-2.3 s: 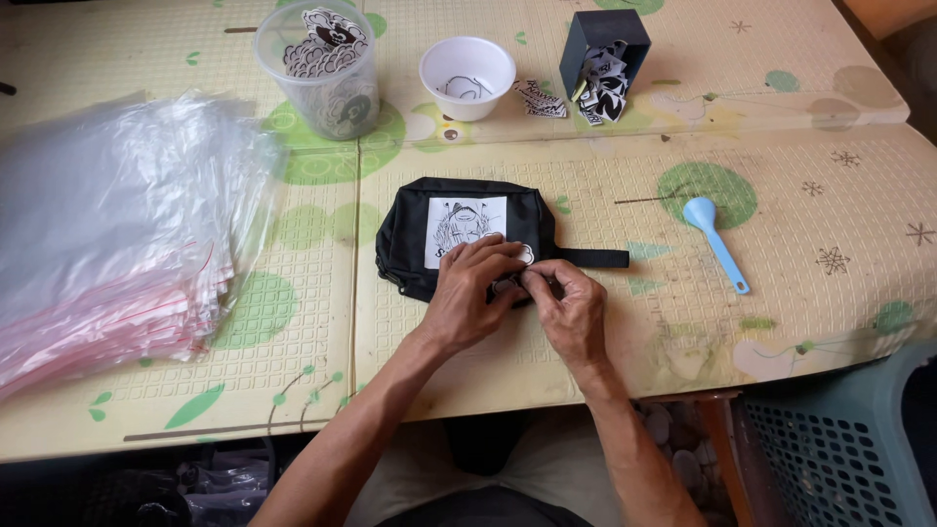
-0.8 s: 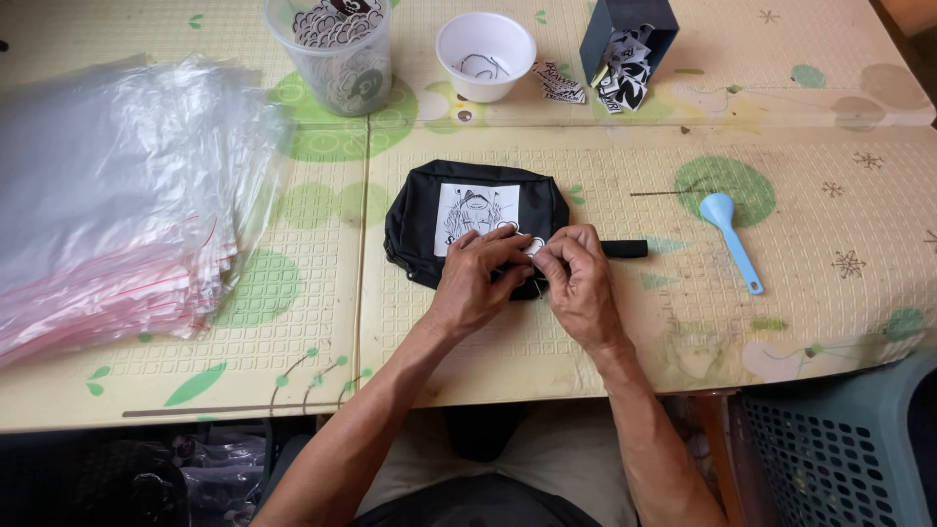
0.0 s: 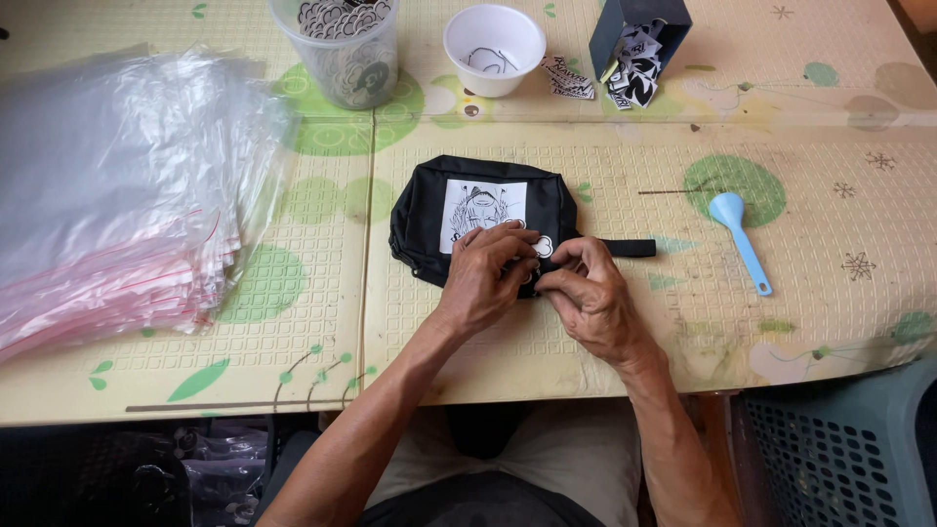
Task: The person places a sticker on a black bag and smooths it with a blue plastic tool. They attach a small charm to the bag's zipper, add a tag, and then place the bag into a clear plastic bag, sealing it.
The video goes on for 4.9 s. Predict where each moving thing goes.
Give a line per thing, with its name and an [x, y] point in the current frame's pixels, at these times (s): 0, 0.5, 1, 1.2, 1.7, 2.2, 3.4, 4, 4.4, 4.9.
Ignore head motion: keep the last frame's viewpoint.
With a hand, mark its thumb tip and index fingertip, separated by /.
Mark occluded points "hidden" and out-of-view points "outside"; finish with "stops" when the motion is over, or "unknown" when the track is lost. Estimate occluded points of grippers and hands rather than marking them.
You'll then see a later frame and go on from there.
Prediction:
right hand: [546, 287]/[540, 288] [549, 262]/[548, 255] [542, 259]/[546, 261] [544, 259]/[548, 260] [556, 260]/[550, 251] [548, 286]/[538, 290] [545, 277]/[561, 268] stops

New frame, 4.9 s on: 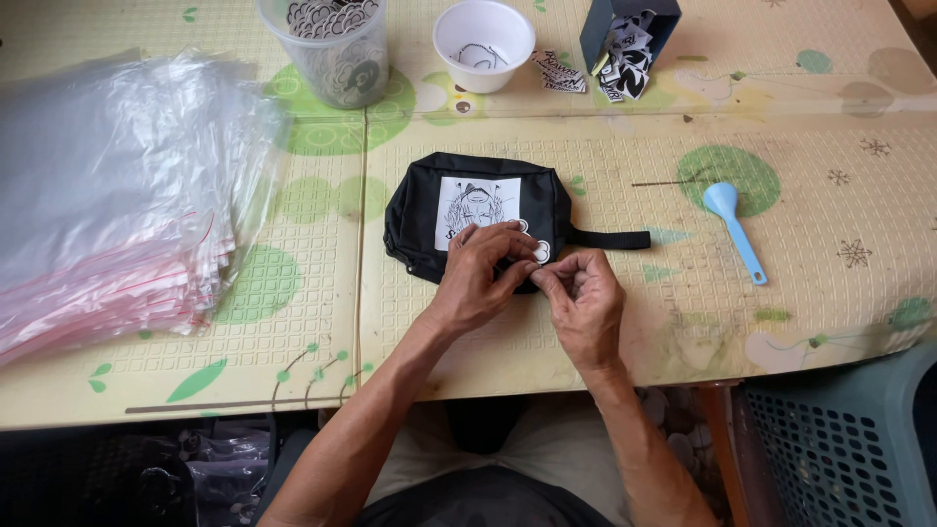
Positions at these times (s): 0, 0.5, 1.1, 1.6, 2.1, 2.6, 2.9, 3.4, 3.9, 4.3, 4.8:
right hand: [536, 269]/[555, 265] [535, 271]/[551, 268] [534, 269]/[554, 274] [539, 269]/[556, 276] [538, 269]/[555, 276] [536, 284]/[551, 281] [538, 280]/[540, 278] [556, 303]/[545, 290] [561, 303]/[551, 304] [550, 278]/[554, 266] [543, 263]/[534, 269]

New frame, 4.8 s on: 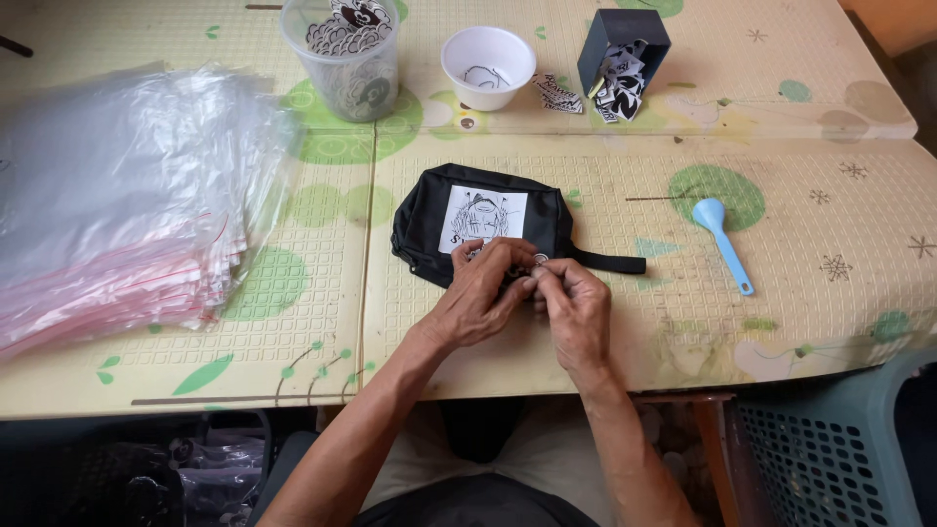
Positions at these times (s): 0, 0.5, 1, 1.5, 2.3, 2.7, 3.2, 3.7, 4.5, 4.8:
right hand: [541, 268]/[532, 273] [535, 267]/[534, 271] [544, 271]/[548, 258] [578, 269]/[576, 261] [548, 289]/[542, 290] [552, 297]/[526, 306] [545, 281]/[535, 289] [549, 277]/[544, 275] [549, 278]/[542, 276] [548, 277]/[538, 281]

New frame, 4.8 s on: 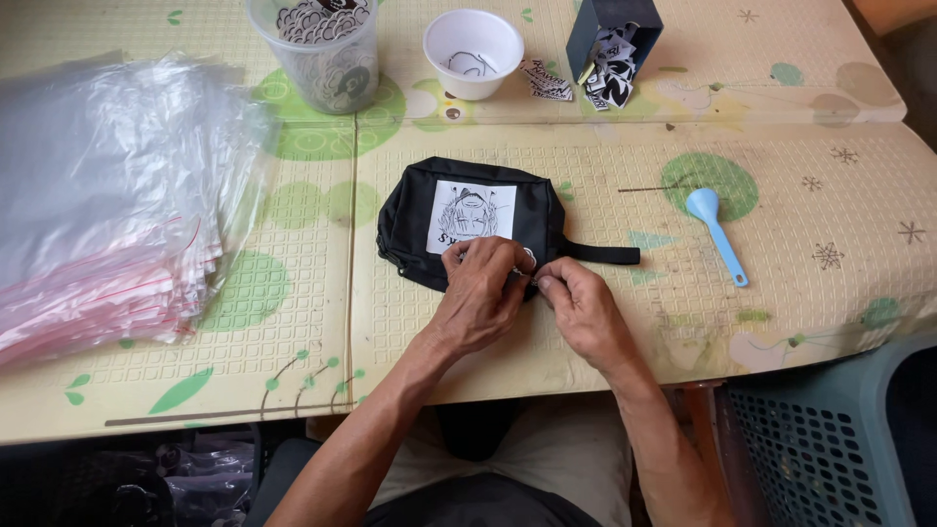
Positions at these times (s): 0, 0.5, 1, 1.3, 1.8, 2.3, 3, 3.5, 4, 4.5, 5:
skull and crossbones charm with chain: [512, 263] [513, 264] [513, 267] [512, 267] [513, 271] [512, 269] [511, 273] [512, 274] [515, 276] [512, 286] [512, 286]
left hand: [525, 282]/[528, 270] [527, 287]/[531, 275] [529, 284]/[526, 269] [535, 286]/[528, 261] [527, 285]/[522, 263] [527, 288]/[523, 264] [535, 291]/[525, 262] [538, 287]/[525, 255] [495, 268]/[517, 260] [464, 233]/[445, 210] [496, 284]/[424, 245]
right hand: [545, 276]/[534, 281] [543, 269]/[533, 275] [540, 272]/[529, 279] [545, 276]/[533, 281] [548, 274]/[536, 279] [545, 272]/[534, 279] [543, 273]/[530, 281] [547, 270]/[535, 279] [545, 289]/[549, 290] [557, 282]/[562, 276] [524, 233]/[523, 220]

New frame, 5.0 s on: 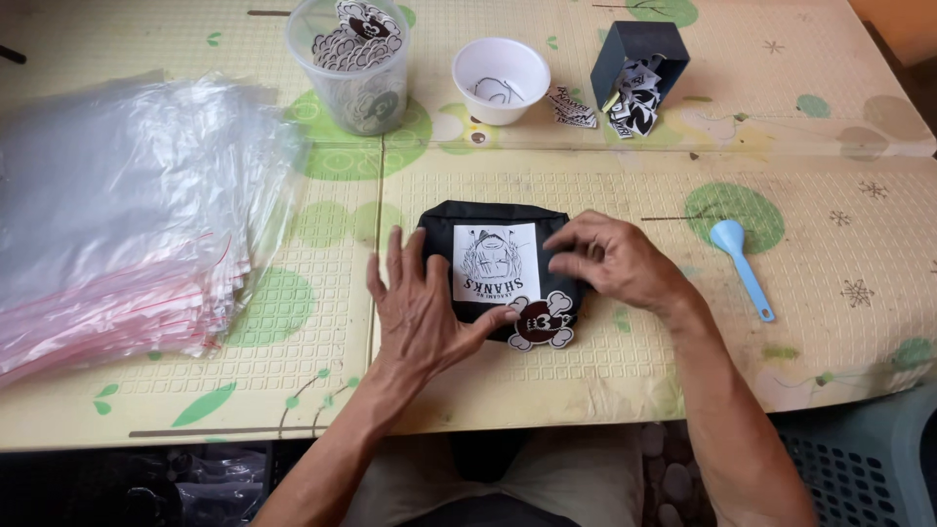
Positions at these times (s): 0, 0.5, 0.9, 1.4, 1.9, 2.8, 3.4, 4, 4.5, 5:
skull and crossbones charm with chain: [540, 322] [542, 290] [556, 283] [548, 292] stops
small NAWRI text sticker: hidden hidden hidden hidden hidden [576, 105] [581, 114] [522, 296] [533, 347] [528, 358]
left hand: [518, 313]/[446, 270] [538, 331]/[473, 280] [531, 309]/[477, 282] [531, 305]/[474, 280] [529, 297]/[474, 277] [517, 281]/[473, 275] [507, 274]/[469, 270] [494, 304]/[486, 290] [514, 362]/[500, 348] [518, 384]/[508, 375]
right hand: [546, 262]/[545, 249] [556, 275]/[563, 284] [546, 307]/[549, 252] [539, 337]/[555, 242] [609, 143]/[605, 131] [583, 107]/[582, 112] [584, 110]/[584, 116] [545, 310]/[546, 284] [532, 360]/[551, 325] [534, 379]/[552, 362]

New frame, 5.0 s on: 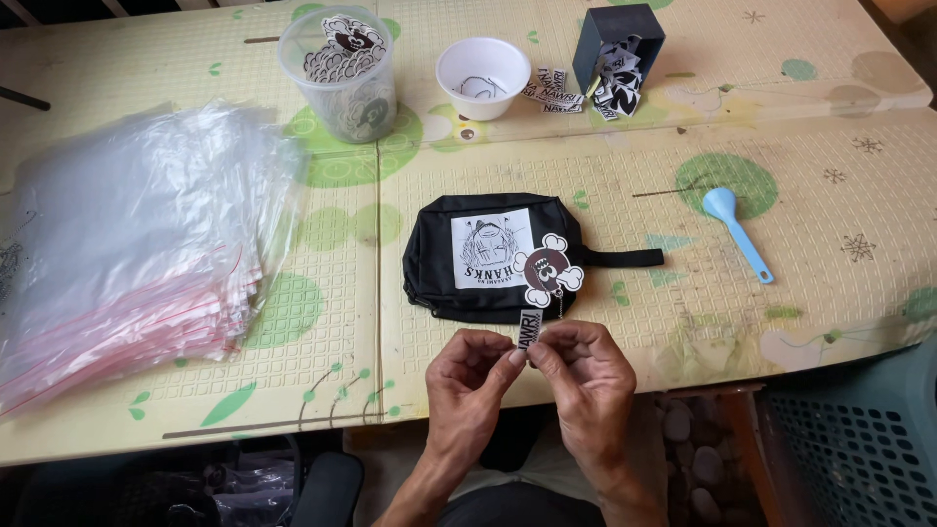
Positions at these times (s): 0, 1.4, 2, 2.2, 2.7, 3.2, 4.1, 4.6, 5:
black zip pouch with white printed patch: [492, 255] [487, 259] [481, 263] [476, 264] [544, 264] [561, 260] stops
small NAWRI text sticker: [529, 331] [524, 259] stops
clear plastic zip bag with red seal: hidden hidden hidden [128, 247] [198, 235] [359, 260] [408, 309] [379, 252] [392, 268]
left hand: [519, 354]/[509, 348] [451, 313]/[429, 277] [209, 230]/[196, 215] [130, 274]/[125, 265] [224, 231]/[212, 254] [376, 249]/[364, 271] [330, 346]/[326, 323] [222, 181]/[163, 73] [273, 170]/[260, 115]
right hand: [534, 348]/[550, 331] [514, 219]/[507, 212] [572, 237]/[567, 232] [553, 239]/[558, 228] [629, 248]/[631, 234] [645, 244]/[667, 223] [493, 282]/[486, 266] [471, 265]/[496, 270] [454, 287]/[454, 268]

